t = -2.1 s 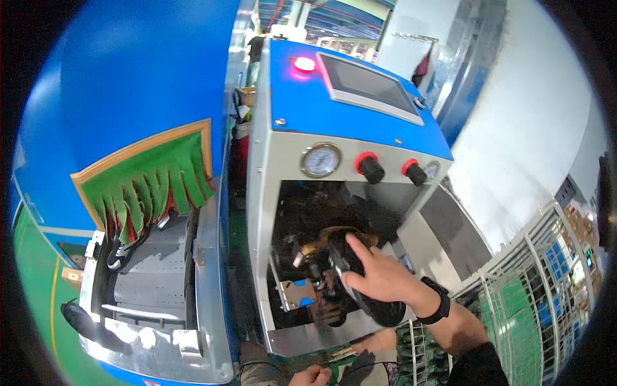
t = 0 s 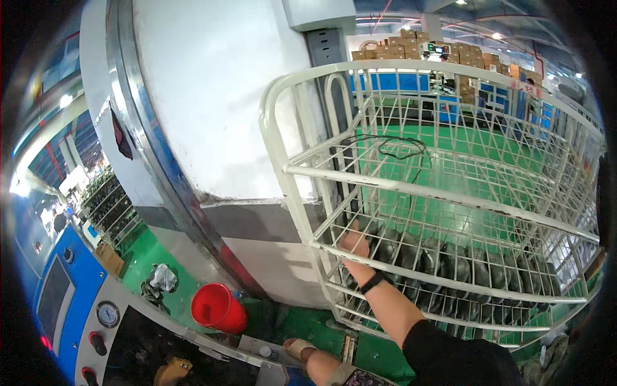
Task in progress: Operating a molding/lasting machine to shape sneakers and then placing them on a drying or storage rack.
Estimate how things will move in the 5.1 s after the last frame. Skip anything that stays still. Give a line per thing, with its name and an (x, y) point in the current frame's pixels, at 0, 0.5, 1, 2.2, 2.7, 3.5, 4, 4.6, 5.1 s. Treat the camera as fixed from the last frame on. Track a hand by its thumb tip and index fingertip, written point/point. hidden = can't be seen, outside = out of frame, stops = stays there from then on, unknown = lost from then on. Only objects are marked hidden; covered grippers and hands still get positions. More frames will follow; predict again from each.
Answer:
black and white sneaker: hidden hidden hidden hidden (347, 385) (347, 385) outside outside hidden
black and white sneaker: hidden hidden hidden outside (211, 378) outside outside outside hidden
green shoe last: hidden hidden hidden hidden hidden outside outside (397, 259) hidden
right hand: (348, 250)/(360, 232) (343, 312)/(342, 316) (332, 381)/(328, 375) outside/(202, 383) outside/(162, 375) outside outside (382, 274)/(389, 253) (355, 289)/(352, 277)

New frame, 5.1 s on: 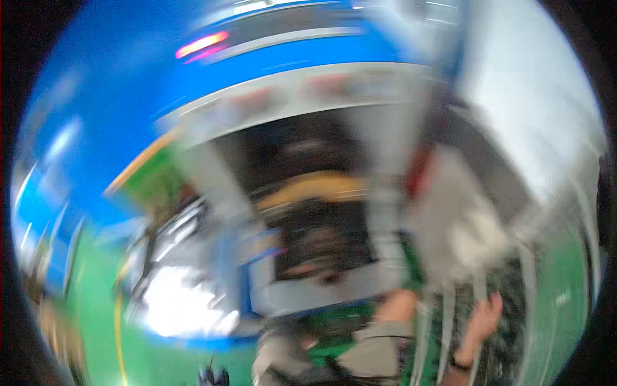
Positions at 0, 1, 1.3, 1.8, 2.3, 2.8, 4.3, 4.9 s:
black and white sneaker: (199, 211) (199, 211) (199, 211) (187, 230) (306, 340) (322, 354) (345, 234) (338, 365)
left hand: (202, 336)/(199, 338) (150, 382)/(146, 378) (172, 264)/(161, 258) (198, 249)/(194, 245) (303, 347)/(292, 334) (319, 362)/(318, 351) (315, 333)/(322, 334) (317, 326)/(352, 331)
right hand: (485, 303)/(494, 293) (348, 347)/(349, 332) (391, 346)/(393, 344) (365, 346)/(368, 334) (300, 373)/(327, 334) (325, 375)/(334, 344) (332, 228)/(342, 172) (355, 384)/(349, 360)

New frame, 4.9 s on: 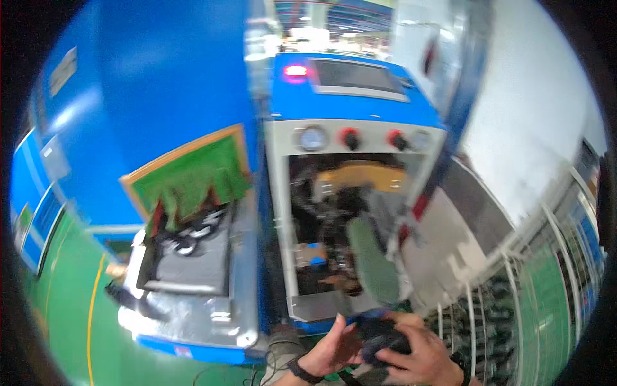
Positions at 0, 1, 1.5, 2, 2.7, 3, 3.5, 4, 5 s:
black and white sneaker: (383, 340) (370, 374) hidden hidden (142, 276) (154, 281) (226, 296) (271, 313) (353, 333)
black and white sneaker: (180, 242) (180, 242) (180, 242) (180, 242) (180, 242) (178, 249) (253, 292) (380, 349) (377, 250)
green shoe last: (372, 261) (382, 255) (386, 277) (511, 330) hidden hidden hidden hidden hidden
left hand: (348, 322)/(372, 326) (352, 382)/(351, 381) (332, 383)/(330, 379) (353, 374)/(353, 370) (160, 249)/(149, 258) (173, 239)/(160, 247) (246, 331)/(226, 294) (364, 368)/(355, 378) (343, 291)/(349, 297)
right hand: (389, 364)/(388, 337) (423, 255)/(399, 260) (393, 313)/(404, 277) (501, 330)/(512, 325) (431, 326)/(431, 324) (408, 332)/(405, 329) (315, 343)/(315, 298) (389, 334)/(376, 329) (361, 241)/(363, 205)

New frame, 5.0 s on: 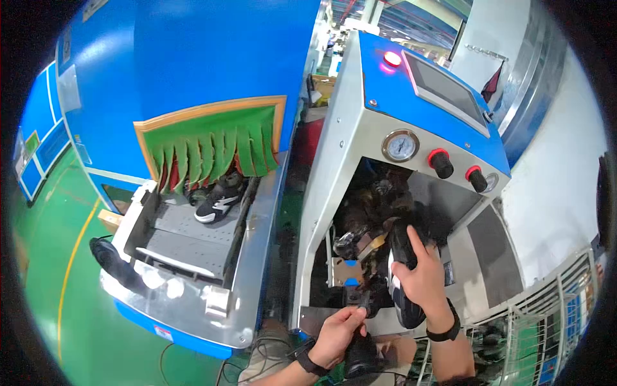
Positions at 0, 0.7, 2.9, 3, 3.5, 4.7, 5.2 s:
black and white sneaker: (362, 357) (362, 357) hidden outside hidden hidden hidden
black and white sneaker: (405, 275) (405, 266) hidden outside hidden hidden hidden
black and white sneaker: (220, 200) (220, 200) (220, 200) (220, 200) (220, 200) (213, 204) (311, 352)
left hand: (364, 311)/(367, 319) (381, 339)/(376, 332) outside outside unknown
right hand: (399, 266)/(413, 227) (400, 304)/(437, 272) outside (460, 381)/(469, 380) unknown

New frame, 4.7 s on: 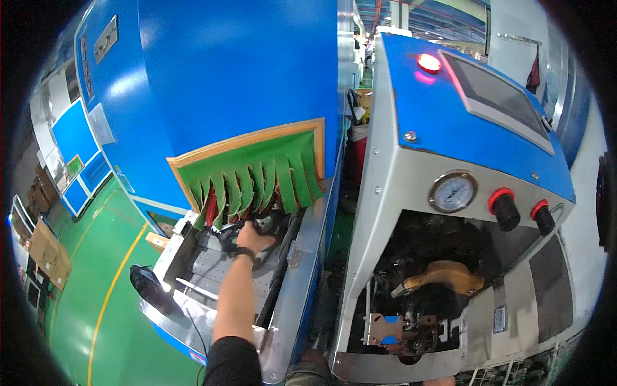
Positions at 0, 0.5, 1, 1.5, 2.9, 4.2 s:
black and white sneaker: (262, 234) outside outside (466, 336) hidden (223, 347)
green shoe last: hidden outside hidden hidden (429, 346) hidden
left hand: (273, 239)/(254, 228) outside/(302, 385) outside outside outside (247, 321)/(240, 317)
right hand: outside outside outside (465, 346)/(492, 294) outside/(440, 368) unknown

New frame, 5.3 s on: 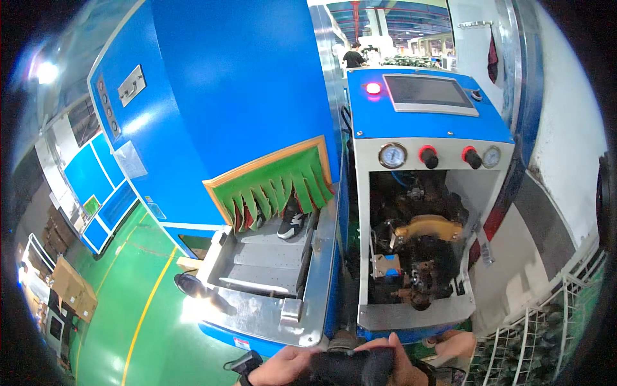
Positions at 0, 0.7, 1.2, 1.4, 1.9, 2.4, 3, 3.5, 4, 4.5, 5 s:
black and white sneaker: hidden (409, 359) (409, 359) (409, 359) (409, 359) (409, 384) outside outside hidden hidden hidden
black and white sneaker: (352, 368) (458, 305) (442, 261) (442, 260) (447, 291) hidden hidden outside hidden hidden hidden
black and white sneaker: (292, 222) (292, 222) (292, 222) (292, 222) (292, 222) (292, 222) (292, 222) (292, 222) (292, 222) (292, 222) (287, 237)
green shoe last: hidden (437, 287) (434, 267) (433, 260) (429, 244) (433, 269) hidden hidden hidden hidden hidden
left hand: (308, 360)/(315, 355) (417, 364)/(404, 377) (405, 304)/(406, 315) (403, 300)/(408, 308) (390, 315)/(403, 322) (462, 370)/(455, 378) (474, 370)/(467, 371) outside unknown
right hand: (382, 346)/(354, 340) (462, 312)/(474, 278) (431, 255)/(438, 218) (432, 253)/(439, 219) (435, 316)/(454, 288) (428, 281)/(426, 261) unknown

